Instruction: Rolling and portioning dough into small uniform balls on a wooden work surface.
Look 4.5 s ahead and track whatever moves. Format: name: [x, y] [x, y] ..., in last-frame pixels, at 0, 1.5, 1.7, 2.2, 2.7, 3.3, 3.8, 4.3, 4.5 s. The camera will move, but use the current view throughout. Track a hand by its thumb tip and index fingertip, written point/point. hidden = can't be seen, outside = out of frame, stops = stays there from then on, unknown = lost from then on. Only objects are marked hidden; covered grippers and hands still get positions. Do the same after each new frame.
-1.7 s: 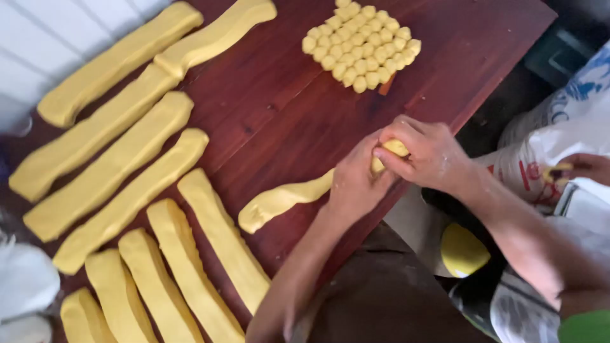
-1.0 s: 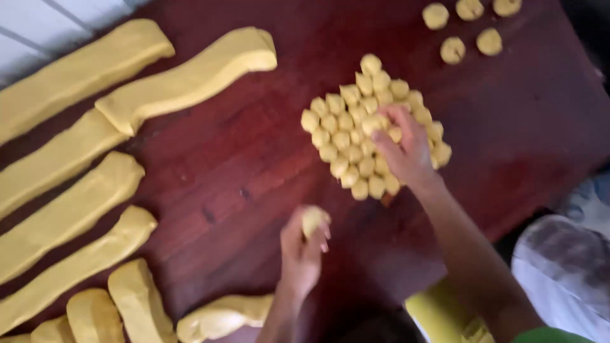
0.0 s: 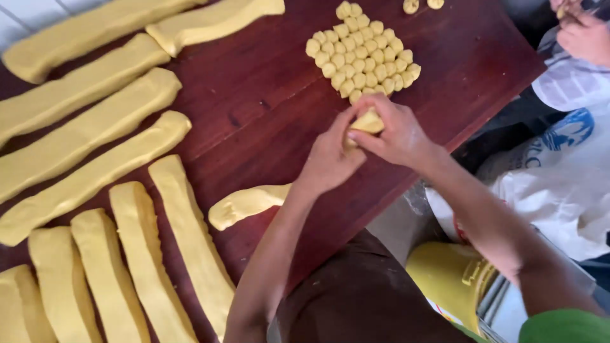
yellow dough rope: [281, 194] [282, 201] [289, 213] [285, 220] [282, 201] [286, 185] [275, 216] [273, 198] [266, 195]
small dough ball: hidden [359, 130] [366, 163] [342, 58] [326, 29] stops
small dough ball: hidden hidden hidden hidden hidden [376, 137] [319, 47] [309, 35] [309, 35]
left hand: [362, 157]/[360, 107] [360, 155]/[362, 149] [368, 183]/[372, 181] [322, 142]/[325, 141] [323, 129]/[308, 109] [370, 139]/[362, 159] [305, 147]/[308, 145] [322, 120]/[306, 106] [343, 163]/[330, 125]
right hand: [351, 133]/[357, 106] [343, 141]/[346, 124] [346, 173]/[353, 160] [341, 66]/[340, 57] [326, 160]/[328, 144] [349, 139]/[361, 132] [321, 51]/[320, 45] [317, 144]/[311, 125] [327, 152]/[327, 123]

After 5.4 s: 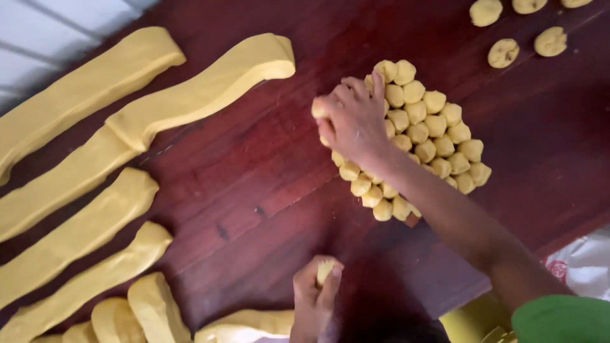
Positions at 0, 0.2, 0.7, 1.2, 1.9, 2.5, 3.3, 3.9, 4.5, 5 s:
yellow dough rope: [272, 324] [275, 324] [271, 326] [256, 331] [253, 326] [253, 326] [253, 326] [283, 291] [281, 296] [319, 301]
small dough ball: [320, 109] [302, 109] stops
small dough ball: hidden hidden [362, 74] [375, 265] [358, 69] [346, 82] hidden hidden hidden hidden
left hand: [337, 271]/[342, 274] [346, 261]/[349, 261] [371, 286]/[355, 245] [359, 284]/[361, 276] [272, 292]/[283, 295] [267, 293]/[267, 280] outside/[288, 318] [192, 316]/[191, 297] [256, 321]/[243, 303] [307, 330]/[305, 307]
right hand: [327, 114]/[324, 114] [308, 126]/[299, 99] [374, 68]/[368, 70] [361, 261]/[362, 247] [345, 82]/[344, 86] [355, 86]/[335, 78] outside/[296, 341] [238, 327]/[218, 320] [316, 286]/[314, 274] outside/[300, 323]

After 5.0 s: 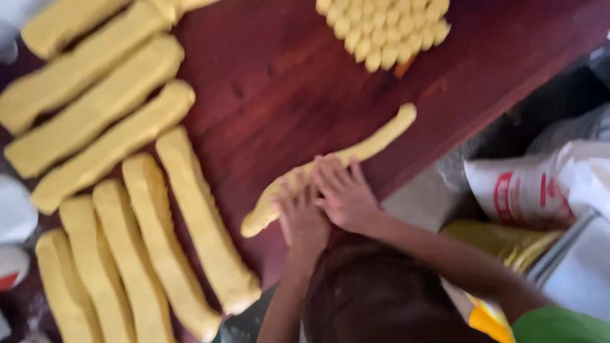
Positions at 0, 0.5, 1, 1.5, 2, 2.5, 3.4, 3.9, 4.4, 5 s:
yellow dough rope: [329, 164] [312, 162] [309, 126] [318, 154] [320, 160] [309, 188] [298, 143] [279, 187] [283, 178] [292, 160]
small dough ball: hidden hidden hidden hidden [397, 111] [413, 159] outside stops
small dough ball: hidden hidden hidden hidden hidden hidden hidden [335, 106] [360, 57] outside
left hand: [320, 205]/[316, 180] [313, 197]/[291, 171] [297, 122]/[272, 97] [367, 123]/[349, 81] [400, 123]/[386, 87] [403, 170]/[397, 188] [312, 87]/[313, 83] [353, 120]/[352, 121] [312, 92]/[320, 88] [322, 76]/[299, 54]
right hand: [312, 198]/[312, 169] [309, 191]/[302, 149] [350, 115]/[360, 41] [372, 113]/[373, 75] [393, 118]/[397, 99] [388, 159]/[395, 153] outside [333, 115]/[332, 99] [360, 76]/[363, 72] [326, 106]/[320, 57]

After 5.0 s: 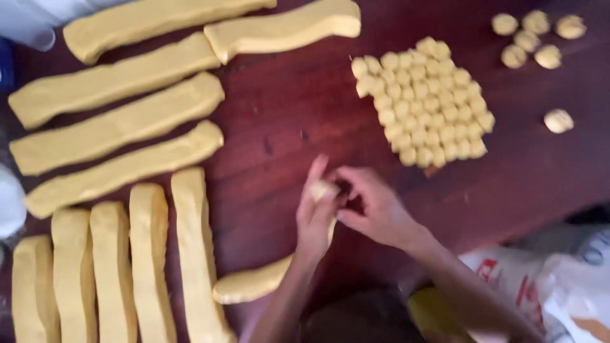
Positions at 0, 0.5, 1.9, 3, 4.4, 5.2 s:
yellow dough rope: [281, 270] [270, 289] [277, 256] [279, 237] [246, 278] [262, 233]
small dough ball: hidden [374, 270] [367, 60] stops
small dough ball: hidden hidden hidden [379, 117] [362, 73] [362, 73]
small dough ball: hidden hidden hidden hidden [353, 199] [376, 90]
left hand: [335, 190]/[318, 156] [364, 302]/[356, 295] [302, 210]/[291, 182] [329, 174]/[333, 179] [311, 274]/[316, 275] [313, 181]/[318, 178]
right hand: [330, 219]/[338, 169] [350, 256]/[362, 250] [365, 120]/[380, 97] [370, 127]/[374, 109] [325, 207]/[343, 203] [358, 94]/[382, 81]

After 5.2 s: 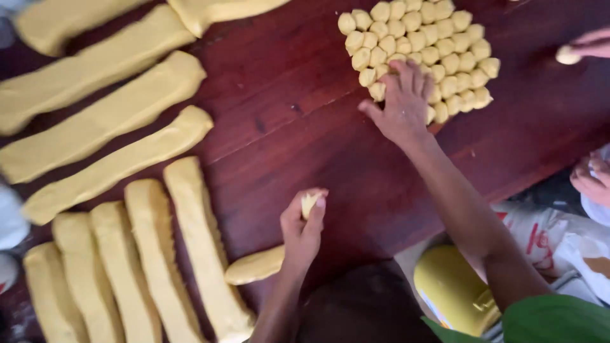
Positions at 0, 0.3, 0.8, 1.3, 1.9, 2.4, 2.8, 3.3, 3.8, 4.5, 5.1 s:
yellow dough rope: [274, 259] [280, 260] [271, 285] [251, 267] [268, 221] [262, 262] [264, 316] [267, 250] [253, 245] [238, 331] [261, 230]
small dough ball: [378, 91] [375, 91] [371, 92] stops
small dough ball: hidden hidden [344, 254] [380, 177] [383, 97] [376, 104] [371, 111] [365, 120] stops
small dough ball: hidden hidden hidden hidden hidden [323, 209] [336, 294] [382, 133] [374, 133] stops
small dough ball: hidden hidden hidden hidden hidden hidden hidden hidden hidden [301, 327] [335, 51]
left hand: [320, 201]/[325, 196] [348, 219]/[346, 188] [339, 279]/[335, 269] [294, 205]/[301, 205] [279, 185]/[284, 182] [307, 240]/[300, 195] [328, 330]/[320, 334] [317, 198]/[321, 196] [294, 195]/[285, 169] [304, 325]/[300, 324] [286, 203]/[286, 199]
right hand: [360, 100]/[384, 83] [333, 230]/[335, 209] [323, 271]/[331, 251] [361, 182]/[371, 174] [373, 99]/[387, 89] [306, 220]/[313, 201] [311, 290]/[321, 284] [374, 137]/[383, 124] [331, 198]/[340, 161] [277, 318]/[289, 306] [341, 65]/[335, 45]

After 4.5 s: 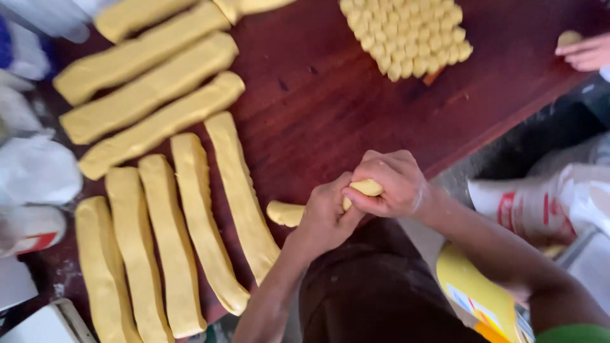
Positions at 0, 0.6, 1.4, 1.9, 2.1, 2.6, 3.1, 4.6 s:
yellow dough rope: [305, 212] [305, 166] [299, 160] [313, 207] [330, 159] [331, 148] [338, 141] [340, 168]
small dough ball: [367, 188] [352, 23] [343, 12] [343, 12] [343, 12] [343, 12] hidden hidden
small dough ball: hidden hidden hidden [360, 171] [366, 108] hidden hidden hidden
left hand: [366, 197]/[362, 202] [324, 146]/[323, 144] [323, 115]/[306, 88] [353, 184]/[350, 193] [373, 140]/[370, 144] [357, 124]/[357, 119] [352, 140]/[322, 109] [347, 210]/[328, 184]
right hand: [341, 190]/[351, 180] [358, 35]/[352, 19] [322, 130]/[314, 108] [340, 177]/[347, 166] [352, 107]/[365, 103] outside unknown

